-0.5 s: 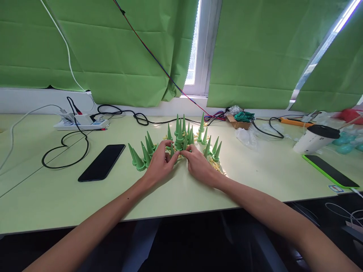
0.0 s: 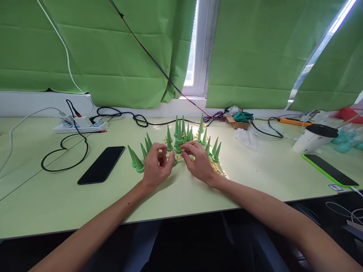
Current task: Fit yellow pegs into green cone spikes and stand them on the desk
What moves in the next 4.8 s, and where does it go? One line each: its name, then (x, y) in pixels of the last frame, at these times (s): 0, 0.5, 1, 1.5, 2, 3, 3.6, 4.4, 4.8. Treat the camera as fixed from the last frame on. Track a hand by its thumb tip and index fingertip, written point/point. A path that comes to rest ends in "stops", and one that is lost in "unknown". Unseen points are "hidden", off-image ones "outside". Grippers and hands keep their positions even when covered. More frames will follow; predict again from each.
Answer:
left hand: (173, 155)/(168, 152) (180, 162)/(180, 163) (179, 159)/(180, 159) (177, 157)/(179, 157) (176, 155)/(178, 154) (179, 156)/(176, 155) (179, 156)/(178, 154) (179, 157)/(176, 159) (180, 156)/(178, 158)

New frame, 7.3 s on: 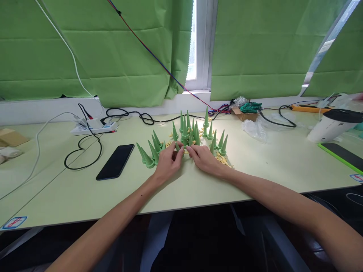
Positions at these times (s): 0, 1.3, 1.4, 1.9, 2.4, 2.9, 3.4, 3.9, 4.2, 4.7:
right hand: (187, 147)/(192, 158) (185, 155)/(187, 160) (185, 154)/(189, 161) (185, 151)/(191, 164) (185, 152)/(186, 152) (186, 150)/(189, 157) (185, 152)/(189, 157) (185, 151)/(194, 160) (187, 149)/(191, 158) (186, 155)/(187, 157)

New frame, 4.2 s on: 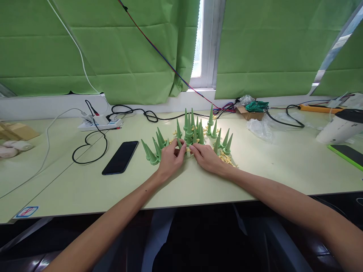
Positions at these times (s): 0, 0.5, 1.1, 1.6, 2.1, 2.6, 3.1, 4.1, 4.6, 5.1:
right hand: (190, 146)/(194, 155) (190, 152)/(191, 154) (189, 152)/(190, 154) (189, 149)/(196, 156) (189, 151)/(193, 155) (188, 150)/(192, 155) (188, 150)/(196, 158) (190, 145)/(195, 156) (189, 150)/(188, 149) (188, 151)/(187, 152)

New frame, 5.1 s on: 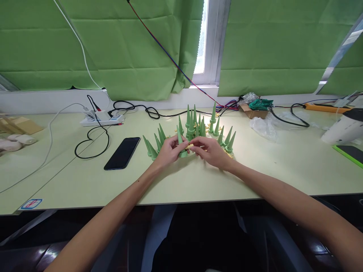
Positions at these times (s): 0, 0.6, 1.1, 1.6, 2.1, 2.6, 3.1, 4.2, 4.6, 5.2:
right hand: (190, 147)/(189, 149) (190, 149)/(190, 149) (189, 150)/(191, 149) (189, 151)/(190, 150) (189, 152)/(191, 150) (190, 151)/(192, 153) (190, 148)/(197, 159) (191, 149)/(192, 152) (190, 151)/(190, 151) (190, 151)/(190, 149)

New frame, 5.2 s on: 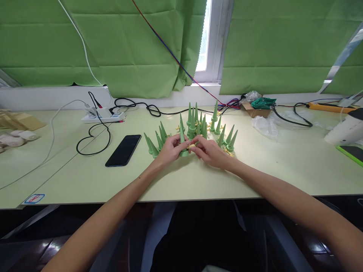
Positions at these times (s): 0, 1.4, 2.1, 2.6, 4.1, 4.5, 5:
right hand: (192, 149)/(192, 147) (192, 149)/(192, 147) (192, 148)/(193, 151) (192, 148)/(193, 150) (192, 149)/(195, 152) (192, 150)/(196, 153) (193, 147)/(195, 150)

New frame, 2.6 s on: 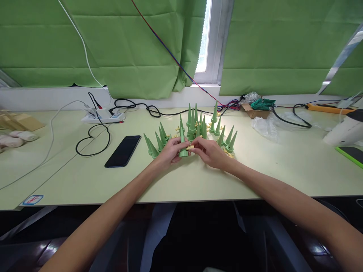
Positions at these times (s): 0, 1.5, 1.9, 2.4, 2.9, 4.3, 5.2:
yellow peg: (191, 147) (191, 149) (192, 149) (192, 147) (192, 144) (205, 126) (216, 123)
left hand: (192, 142)/(189, 147) (192, 143)/(189, 148) (193, 145)/(189, 150) (192, 142)/(190, 147) (191, 143)/(185, 149) (195, 156)/(195, 160) (196, 157)/(191, 165)
right hand: (191, 149)/(193, 151) (192, 150)/(195, 153) (192, 151)/(196, 154) (192, 148)/(195, 151) (194, 145)/(198, 152) (207, 125)/(209, 130) (222, 126)/(219, 130)

